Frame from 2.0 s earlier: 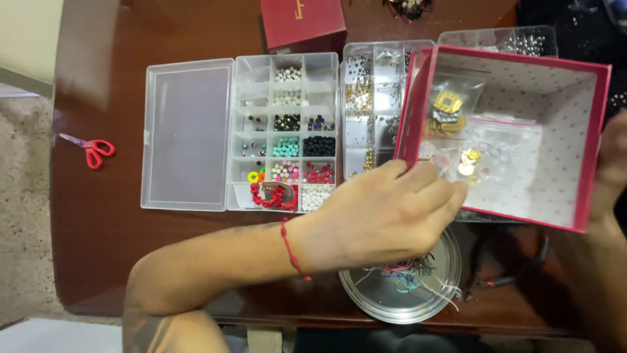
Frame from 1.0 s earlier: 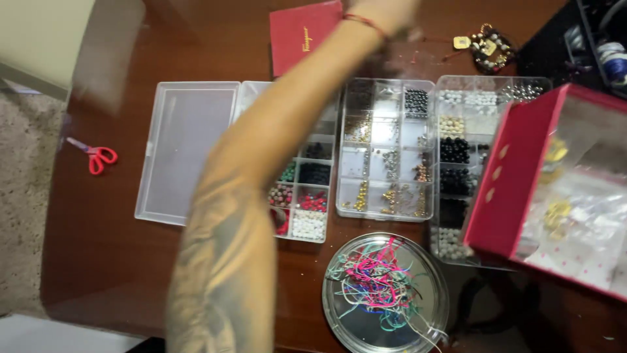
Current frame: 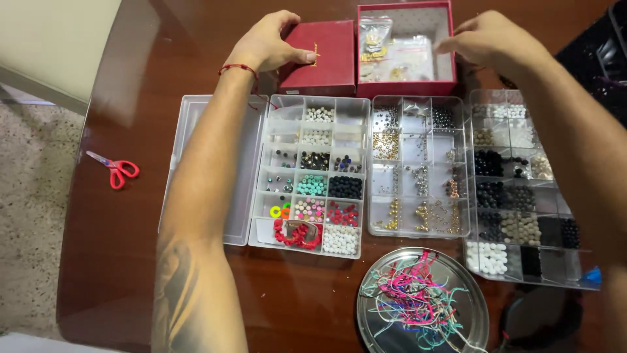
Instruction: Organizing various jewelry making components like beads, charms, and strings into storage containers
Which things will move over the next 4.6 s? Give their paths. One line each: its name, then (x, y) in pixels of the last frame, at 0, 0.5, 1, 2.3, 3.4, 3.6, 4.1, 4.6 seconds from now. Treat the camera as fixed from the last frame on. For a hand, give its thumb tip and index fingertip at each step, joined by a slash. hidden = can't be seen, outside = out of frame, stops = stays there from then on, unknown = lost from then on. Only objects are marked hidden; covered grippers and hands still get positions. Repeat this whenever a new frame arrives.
open red box with dotted lining: (405, 47) (407, 43) (381, 42) (394, 9) (416, 50) (426, 51) (427, 90) (427, 90)
red box lid with gold lettering: (316, 56) (304, 43) (304, 43) (304, 43) (331, 55) (338, 57) (339, 93) (339, 93)
left hand: (313, 60)/(298, 22) (392, 68)/(370, 35) (389, 96)/(375, 91) (382, 46)/(413, 13) (324, 57)/(298, 39) (334, 58)/(306, 40) (232, 94)/(225, 77) (235, 188)/(226, 155)
right hand: (439, 47)/(441, 44) (446, 22)/(448, 27) (430, 52)/(430, 55) (388, 88)/(346, 89) (460, 52)/(445, 52) (465, 57)/(457, 58) (498, 85)/(550, 88) (584, 272)/(590, 267)

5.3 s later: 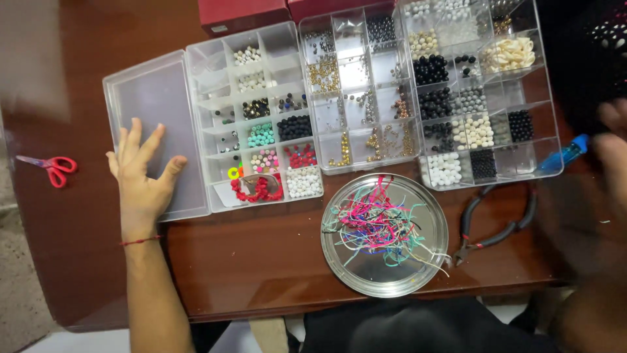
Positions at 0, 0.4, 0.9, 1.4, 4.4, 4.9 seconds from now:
black and red pliers: (496, 224) (494, 222) (552, 208) (532, 208) hidden outside
left hand: (184, 159)/(163, 128) (182, 159)/(161, 131) (183, 159)/(165, 131) (180, 161)/(163, 132) (172, 163)/(149, 133) (152, 154)/(130, 125)
right hand: (596, 140)/(588, 111) (501, 261)/(473, 239) (546, 212)/(550, 211) (553, 232)/(558, 204) unknown

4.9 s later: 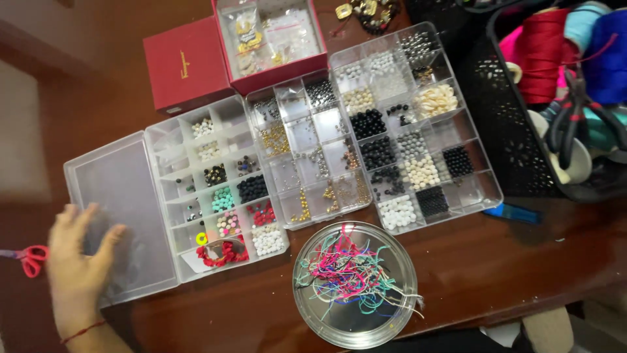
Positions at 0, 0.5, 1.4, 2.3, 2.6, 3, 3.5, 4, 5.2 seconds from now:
small clear zip bag: hidden hidden (324, 164) (327, 178) (332, 177) (318, 222) (331, 206) (324, 188) (345, 207)
left hand: (121, 231)/(97, 207) (303, 224)/(296, 167) (293, 190)/(285, 154) (276, 163)/(282, 152) (281, 168)/(273, 148) (276, 168)/(281, 164) (309, 204)/(305, 186) (273, 179)/(274, 175) (321, 214)/(321, 216)

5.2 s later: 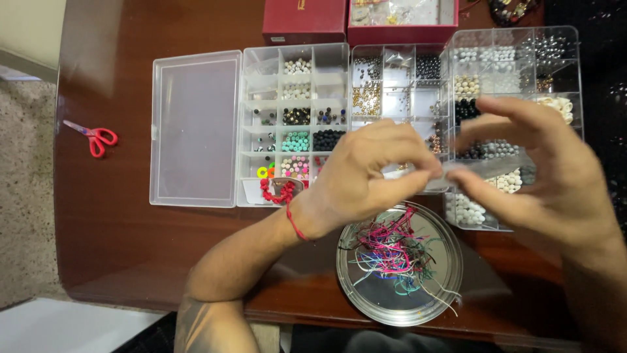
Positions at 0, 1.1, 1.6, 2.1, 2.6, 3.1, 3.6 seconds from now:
small clear zip bag: (460, 174) (448, 158) (453, 170) (438, 160) (441, 153) stops
left hand: (439, 171)/(436, 174) (411, 139)/(413, 123) (388, 123)/(409, 119) (408, 129)/(422, 111) (413, 137)/(420, 119) (414, 127)/(420, 108) (404, 135)/(411, 122)
right hand: (455, 179)/(476, 112) (500, 137)/(506, 103) (528, 148)/(499, 119) (465, 142)/(462, 115) (481, 156)/(466, 120) (469, 161)/(453, 111) (465, 147)/(443, 124)

